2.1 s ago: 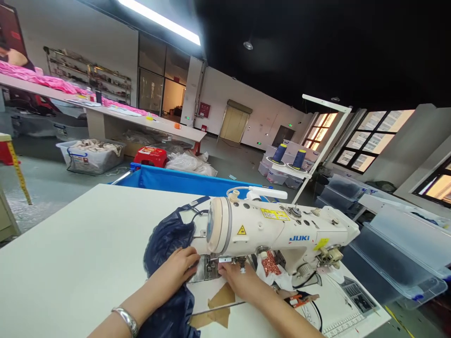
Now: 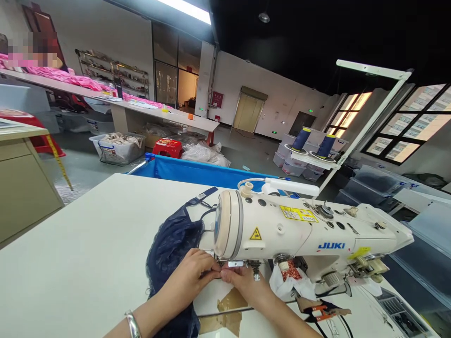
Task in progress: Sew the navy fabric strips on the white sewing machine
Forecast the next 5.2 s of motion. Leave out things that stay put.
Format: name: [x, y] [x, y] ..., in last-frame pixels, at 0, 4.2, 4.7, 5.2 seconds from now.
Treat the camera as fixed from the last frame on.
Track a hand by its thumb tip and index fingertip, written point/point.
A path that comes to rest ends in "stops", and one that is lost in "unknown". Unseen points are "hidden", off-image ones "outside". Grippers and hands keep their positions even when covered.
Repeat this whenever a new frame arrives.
navy lace bra with straps: [171, 268] [198, 277] [204, 286] [207, 287]
left hand: [219, 273]/[219, 276] [202, 270]/[211, 266] [209, 271]/[216, 266] [209, 269]/[223, 259]
right hand: [217, 272]/[220, 275] [232, 276]/[222, 266] unknown

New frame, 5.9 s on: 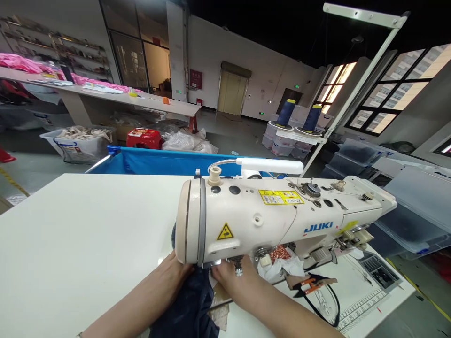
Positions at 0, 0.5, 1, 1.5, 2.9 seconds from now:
left hand: [183, 270]/[207, 254] [182, 271]/[206, 258] [188, 267]/[207, 252] [185, 268]/[206, 253] [188, 267]/[197, 267]

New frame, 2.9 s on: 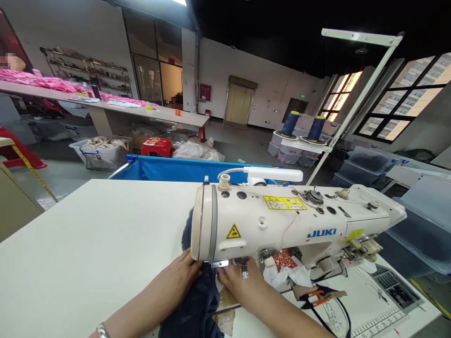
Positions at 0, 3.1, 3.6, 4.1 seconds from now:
navy lace bra with straps: [197, 285] [158, 269] stops
left hand: [197, 269]/[205, 270] [213, 283]/[214, 285] [208, 275]/[211, 281] [209, 271]/[210, 282]
right hand: [229, 277]/[217, 267] [208, 282]/[207, 280] [211, 276]/[210, 279] [209, 270]/[210, 274]

